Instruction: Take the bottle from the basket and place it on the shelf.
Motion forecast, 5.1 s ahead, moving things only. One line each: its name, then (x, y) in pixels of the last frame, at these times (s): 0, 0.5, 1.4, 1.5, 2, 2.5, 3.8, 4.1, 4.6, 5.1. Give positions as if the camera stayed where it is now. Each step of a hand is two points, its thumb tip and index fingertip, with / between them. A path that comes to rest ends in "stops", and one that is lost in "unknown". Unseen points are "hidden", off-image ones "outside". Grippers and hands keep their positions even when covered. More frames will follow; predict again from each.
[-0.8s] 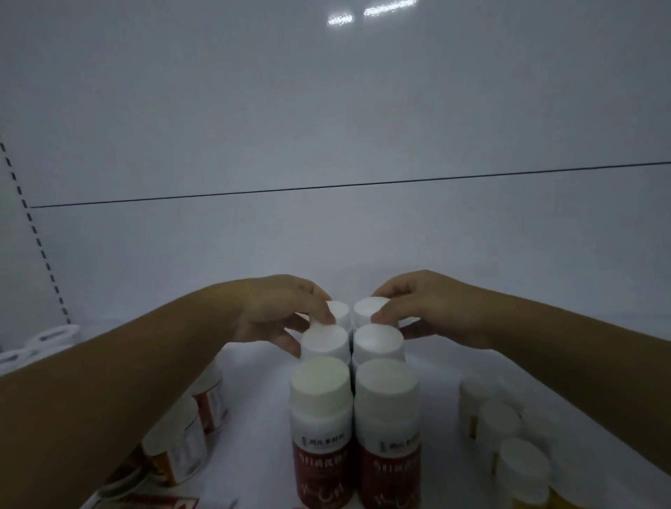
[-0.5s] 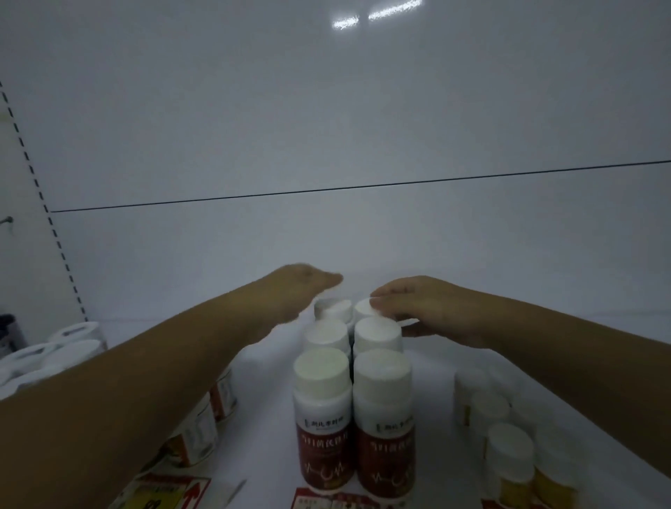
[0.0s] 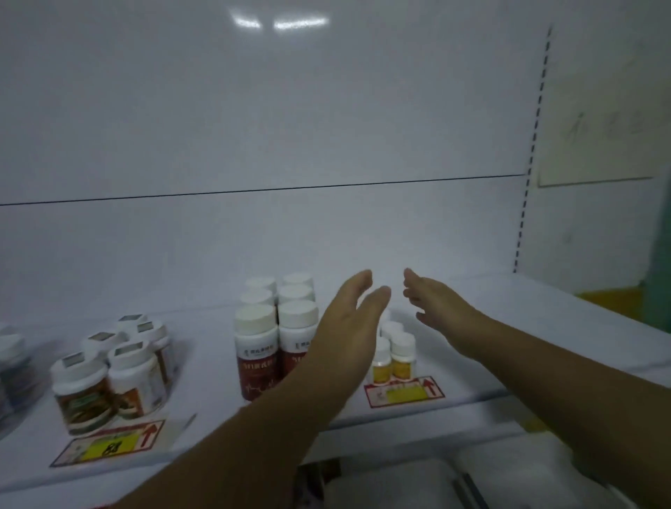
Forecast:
left hand: (382, 282)/(376, 260) (388, 330)/(355, 299) (396, 339)/(355, 306) (401, 367)/(352, 302) (414, 368)/(359, 297) (306, 278)/(292, 210) (234, 293)/(269, 302) (238, 306)/(275, 308) (234, 300)/(268, 301) (78, 271)/(108, 260)
right hand: (402, 267)/(402, 278) (395, 320)/(381, 307) (390, 329)/(389, 300) (402, 321)/(392, 299) (411, 308)/(386, 303) (391, 259)/(374, 245) (324, 273)/(296, 298) (325, 286)/(287, 306) (333, 270)/(321, 276) (193, 211)/(198, 198)

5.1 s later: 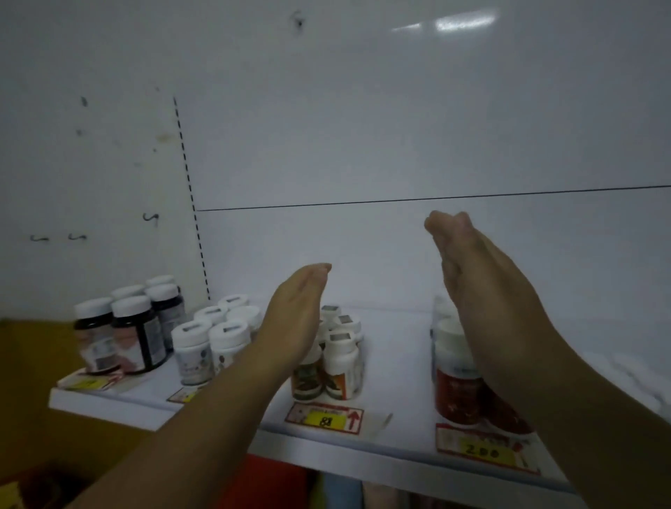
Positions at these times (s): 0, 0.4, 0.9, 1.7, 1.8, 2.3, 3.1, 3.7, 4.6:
left hand: (318, 266)/(333, 258) (310, 317)/(304, 300) (327, 326)/(331, 312) (318, 316)/(335, 318) (314, 314)/(337, 322) (167, 282)/(191, 266) (203, 310)/(219, 299) (213, 309)/(233, 309) (85, 298)/(123, 291)
right hand: (471, 221)/(432, 207) (347, 311)/(357, 299) (342, 330)/(349, 311) (320, 305)/(322, 312) (317, 302)/(323, 311) (226, 275)/(243, 258) (233, 303)/(253, 293) (223, 297)/(237, 301) (168, 290)/(171, 291)

